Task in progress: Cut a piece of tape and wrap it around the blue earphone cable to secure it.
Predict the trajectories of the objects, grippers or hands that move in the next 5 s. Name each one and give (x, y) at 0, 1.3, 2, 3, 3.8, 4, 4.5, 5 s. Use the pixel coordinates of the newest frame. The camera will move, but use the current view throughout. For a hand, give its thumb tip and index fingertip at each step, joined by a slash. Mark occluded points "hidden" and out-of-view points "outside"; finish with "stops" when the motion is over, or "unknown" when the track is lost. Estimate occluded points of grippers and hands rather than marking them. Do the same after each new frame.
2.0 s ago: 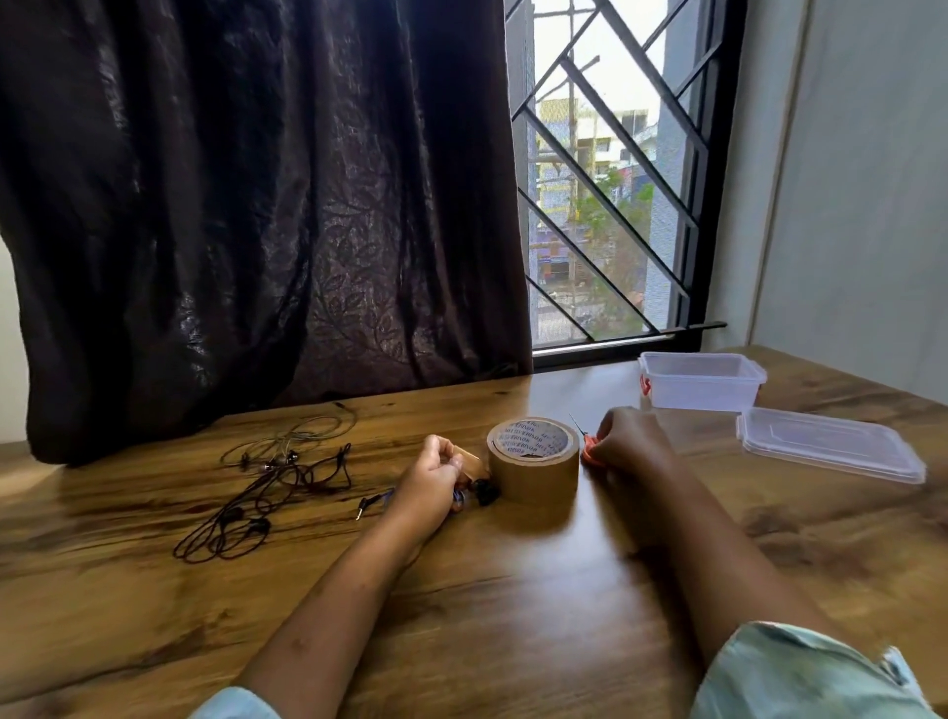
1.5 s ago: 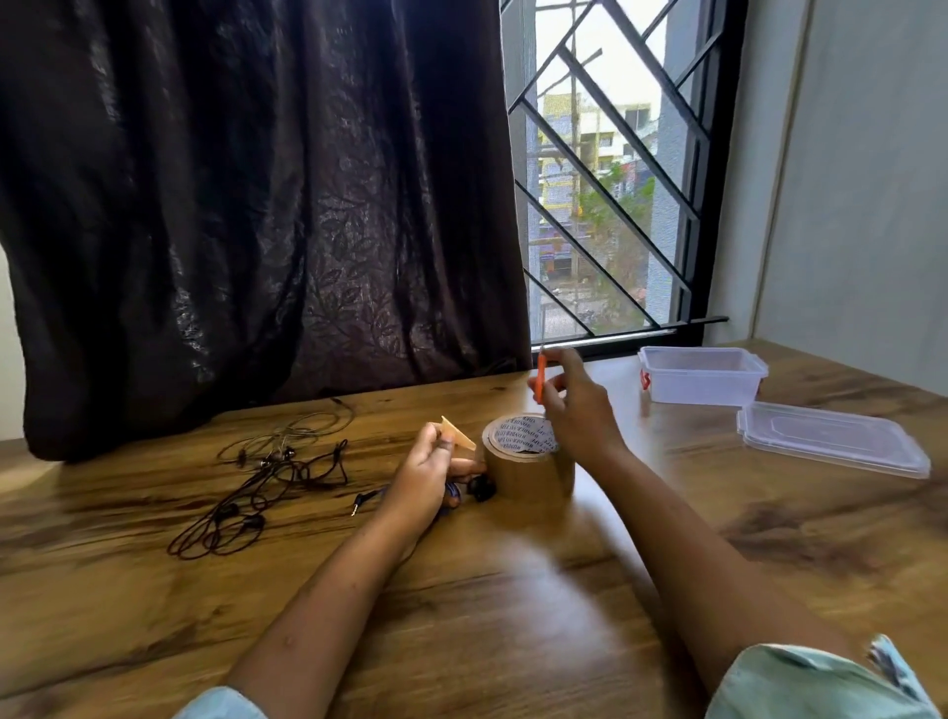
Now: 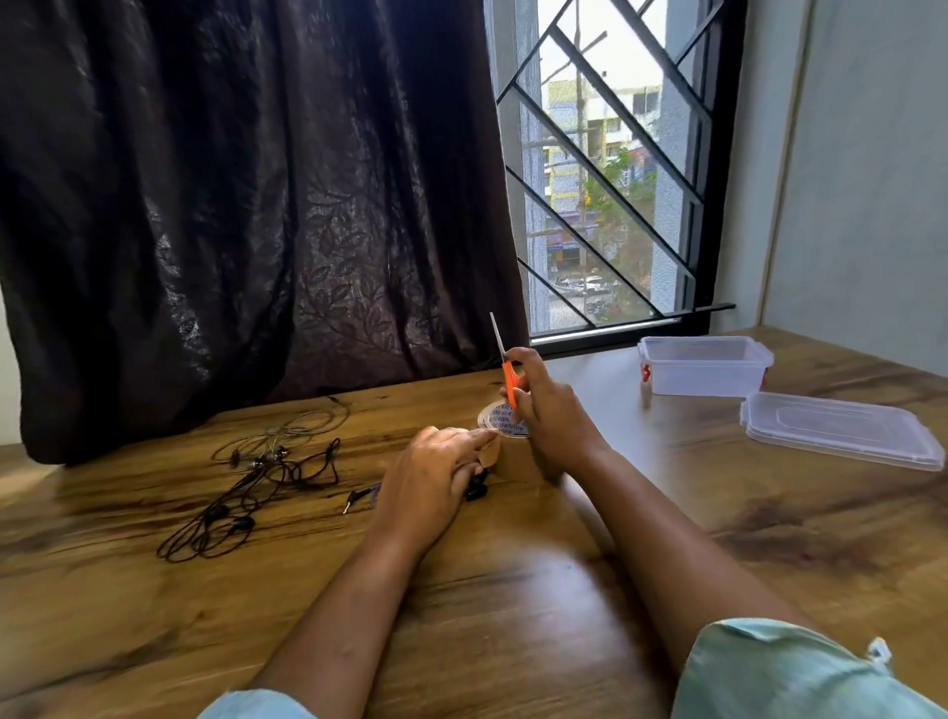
orange-handled scissors: (508, 371) (437, 404) (451, 389) (471, 376) (472, 373) (464, 382) (427, 455) (430, 444)
piece of brown tape: (487, 449) (396, 407) (431, 420) (437, 414) (417, 408) (393, 403) (381, 393) (394, 392)
left hand: (474, 457)/(493, 421) (407, 404)/(390, 397) (433, 419)/(436, 403) (424, 405)/(427, 398) (392, 393)/(406, 398) (373, 389)/(383, 394) (391, 405)/(373, 382) (400, 410)/(387, 380)
right hand: (512, 385)/(506, 351) (429, 435)/(442, 408) (438, 422)/(446, 390) (450, 407)/(464, 380) (436, 384)/(448, 383) (434, 390)/(440, 392) (411, 486)/(426, 463) (415, 471)/(430, 456)

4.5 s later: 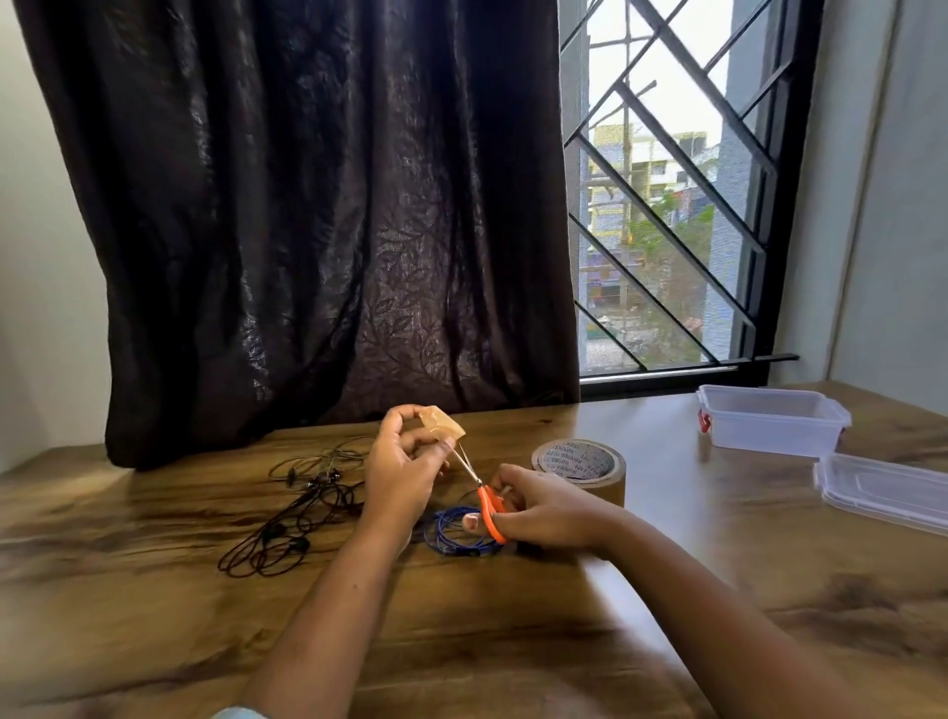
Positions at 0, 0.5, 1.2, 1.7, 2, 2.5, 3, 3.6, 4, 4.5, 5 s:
orange-handled scissors: (484, 492) (490, 481) (493, 478) (493, 474) (496, 473) (503, 470) (497, 488) (488, 517) (659, 444) (642, 486) (661, 489)
piece of brown tape: (441, 426) (454, 426) (459, 430) (467, 433) (464, 434) (476, 427) (466, 450) (446, 441) (481, 463) (502, 491) (516, 518)
small brown tape offcut: hidden hidden hidden hidden hidden (446, 443) (445, 407) (411, 410) (450, 424) (487, 440) (512, 461)
left hand: (450, 438)/(435, 414) (459, 444)/(448, 413) (463, 447)/(453, 419) (468, 450)/(460, 422) (467, 450)/(456, 422) (452, 456)/(445, 428) (463, 455)/(440, 396) (438, 442)/(400, 397) (478, 461)/(439, 407) (499, 473)/(483, 423) (527, 489)/(510, 431)
right hand: (468, 523)/(482, 500) (472, 507)/(487, 493) (474, 502)/(487, 494) (477, 499)/(493, 501) (491, 498)/(489, 492) (498, 492)/(493, 482) (497, 511)/(487, 491) (498, 535)/(485, 507) (639, 462)/(666, 454) (642, 471)/(638, 461) (514, 464)/(509, 464)

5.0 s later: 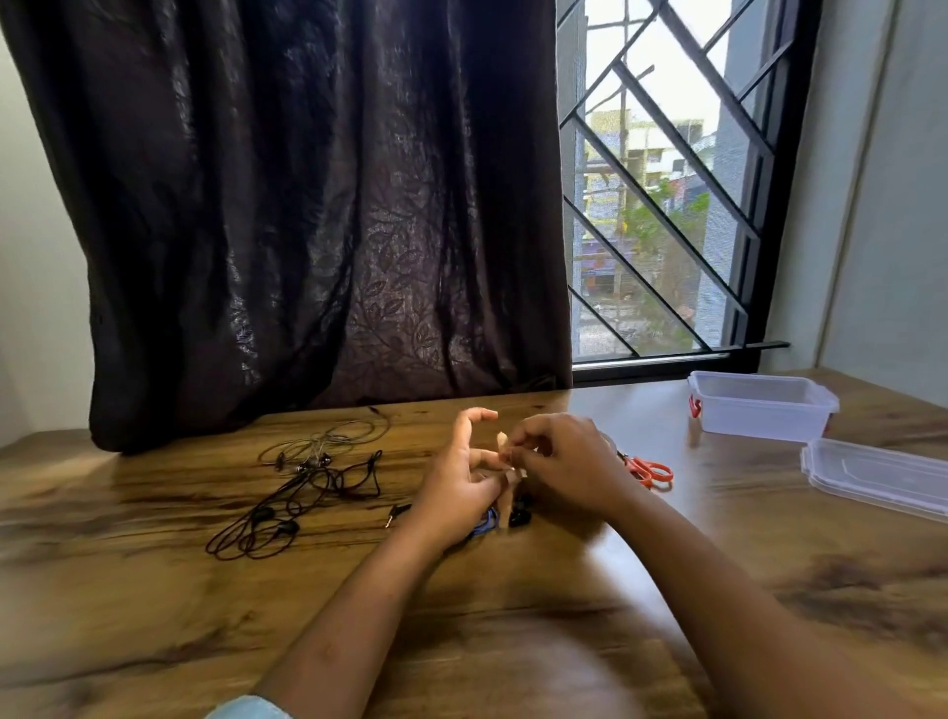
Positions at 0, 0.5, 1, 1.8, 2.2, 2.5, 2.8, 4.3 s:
brown tape roll: (563, 477) (563, 477) (563, 477) (545, 456) (574, 447) (605, 439) stops
blue earphones: (486, 520) (486, 520) (486, 520) (486, 520) (486, 520) (486, 520) (480, 506) (471, 494)
piece of brown tape: (507, 501) hidden hidden (456, 462) (461, 470) (463, 482) (454, 488) hidden
small brown tape offcut: (504, 445) (527, 455) (539, 439) hidden hidden hidden hidden hidden
left hand: (518, 473)/(502, 415) (518, 466)/(501, 438) (484, 460)/(474, 440) (450, 448)/(436, 414) (464, 472)/(448, 423) (476, 486)/(456, 431) (479, 505)/(455, 426) (481, 470)/(473, 447)
right hand: (506, 447)/(500, 448) (530, 442)/(526, 445) (538, 432)/(539, 434) (536, 455)/(524, 419) (572, 445)/(547, 405) (536, 465)/(508, 441) (532, 483)/(517, 480) (502, 464)/(498, 468)

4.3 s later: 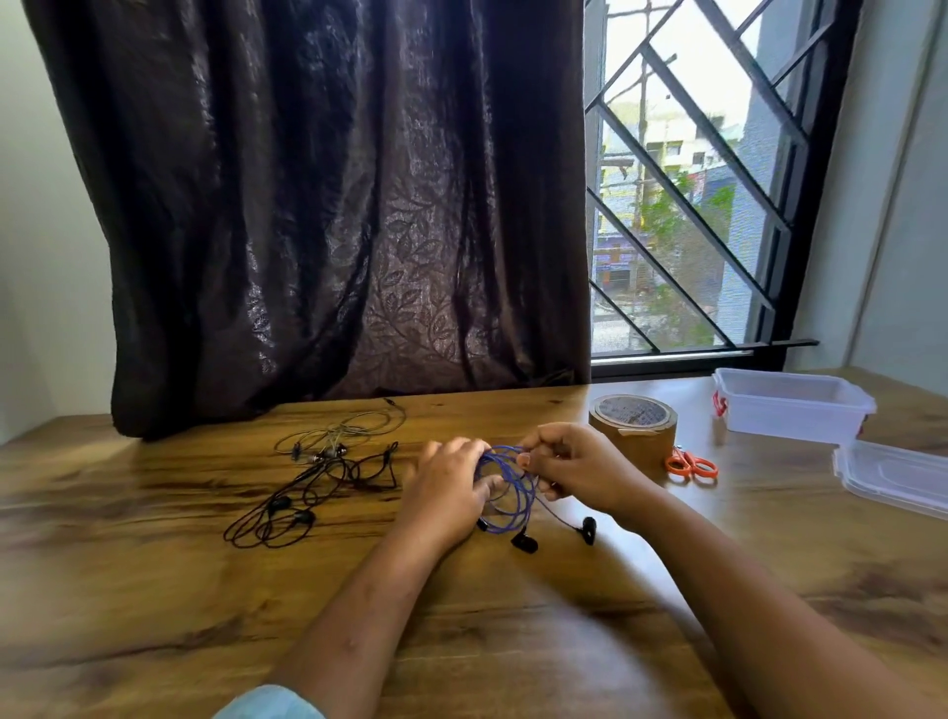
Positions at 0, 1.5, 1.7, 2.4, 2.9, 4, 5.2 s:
blue earphones: (504, 491) (509, 451) (512, 456) (509, 452) (536, 447) (508, 455) (516, 476)
left hand: (499, 464)/(491, 441) (491, 426)/(508, 434) (488, 430)/(503, 435) (491, 431)/(509, 438) (512, 432)/(510, 433) (489, 414)/(487, 437) (503, 436)/(503, 441)
right hand: (521, 459)/(517, 463) (488, 471)/(503, 414) (484, 476)/(503, 415) (495, 441)/(499, 425) (536, 445)/(541, 440) (509, 418)/(504, 458) (519, 456)/(504, 454)

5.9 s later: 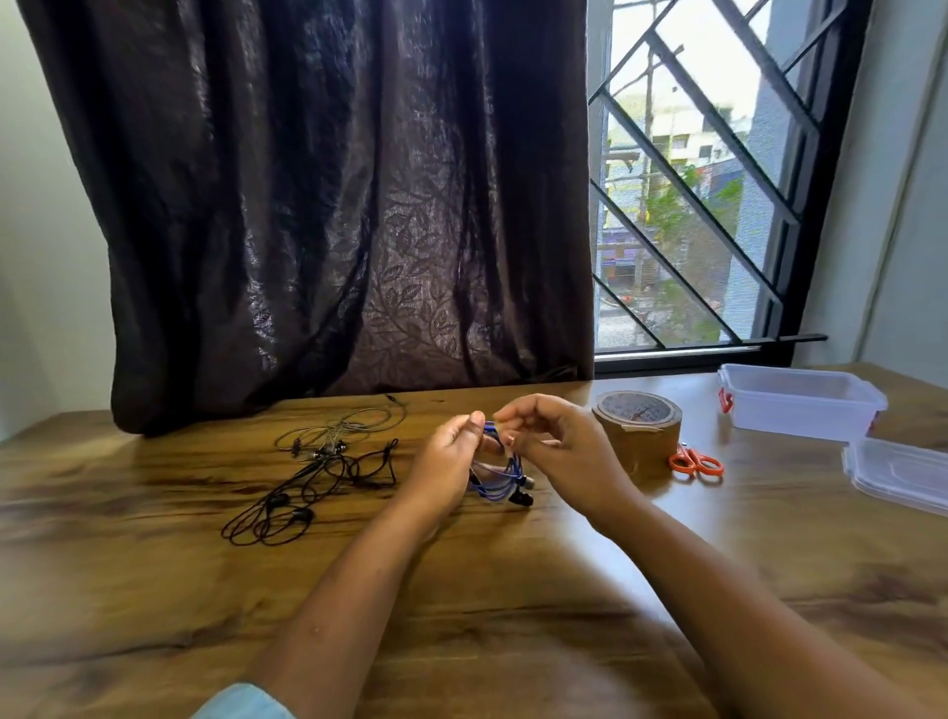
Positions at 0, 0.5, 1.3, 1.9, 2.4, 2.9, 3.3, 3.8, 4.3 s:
blue earphones: (498, 465) (513, 477) (509, 472) (512, 474) (511, 475) (515, 482) (513, 481) (521, 472) (532, 473)
piece of brown tape: hidden (510, 427) (491, 418) hidden hidden hidden hidden hidden hidden
left hand: (479, 404)/(499, 418) (504, 413)/(532, 420) (485, 410)/(510, 422) (498, 410)/(517, 429) (510, 421)/(513, 446) (508, 423)/(516, 452) (501, 423)/(503, 449) (503, 430)/(504, 443) (494, 466)/(496, 454)
right hand: (504, 438)/(496, 421) (507, 446)/(501, 414) (507, 435)/(503, 431) (508, 441)/(505, 441) (501, 462)/(510, 456) (499, 451)/(526, 458) (508, 438)/(507, 450) (515, 431)/(515, 431) (540, 435)/(531, 443)

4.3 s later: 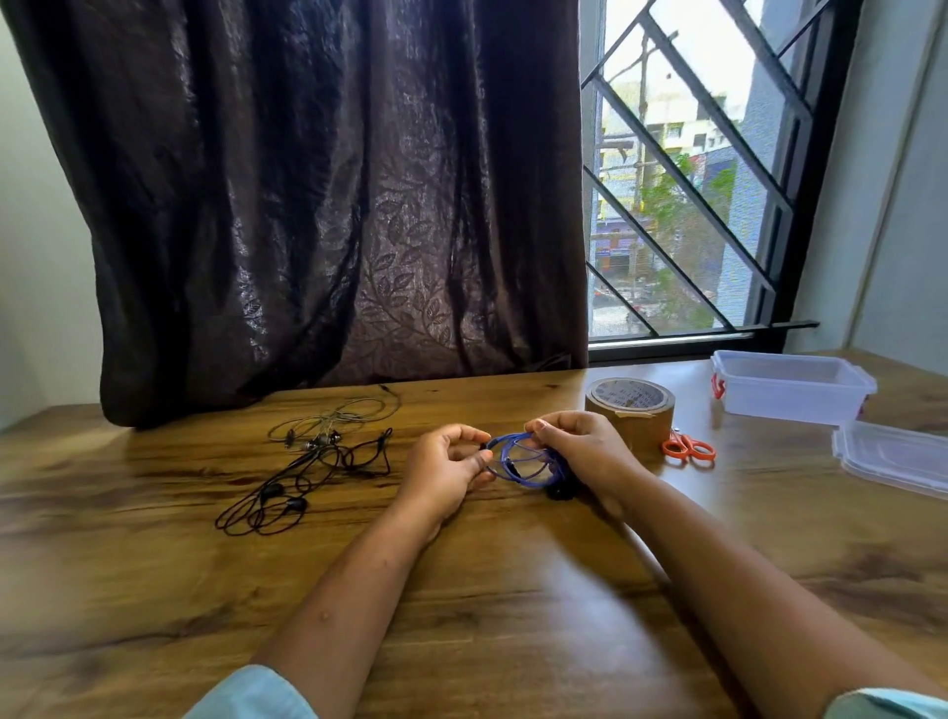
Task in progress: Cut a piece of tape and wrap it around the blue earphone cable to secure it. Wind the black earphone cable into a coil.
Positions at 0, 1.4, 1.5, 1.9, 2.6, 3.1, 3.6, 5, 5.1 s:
blue earphones: (526, 460) (519, 431) (522, 422) (530, 408) stops
black earphones: (290, 485) (290, 485) (290, 485) (290, 485) (243, 503) (262, 500) (273, 495) (259, 496) (253, 497)
left hand: (488, 453)/(490, 442) (457, 449)/(478, 428) (450, 444)/(471, 424) (428, 434)/(448, 417) (349, 478)/(387, 482) (377, 471)/(385, 461) (424, 435)/(437, 419) (386, 409)/(400, 407) (407, 417)/(415, 414)
right hand: (533, 422)/(525, 431) (539, 432)/(526, 427) (534, 417)/(527, 416) (528, 430)/(513, 426) (412, 476)/(383, 435) (492, 435)/(467, 437) (447, 386)/(435, 413) (407, 440)/(410, 368) (395, 441)/(377, 409)

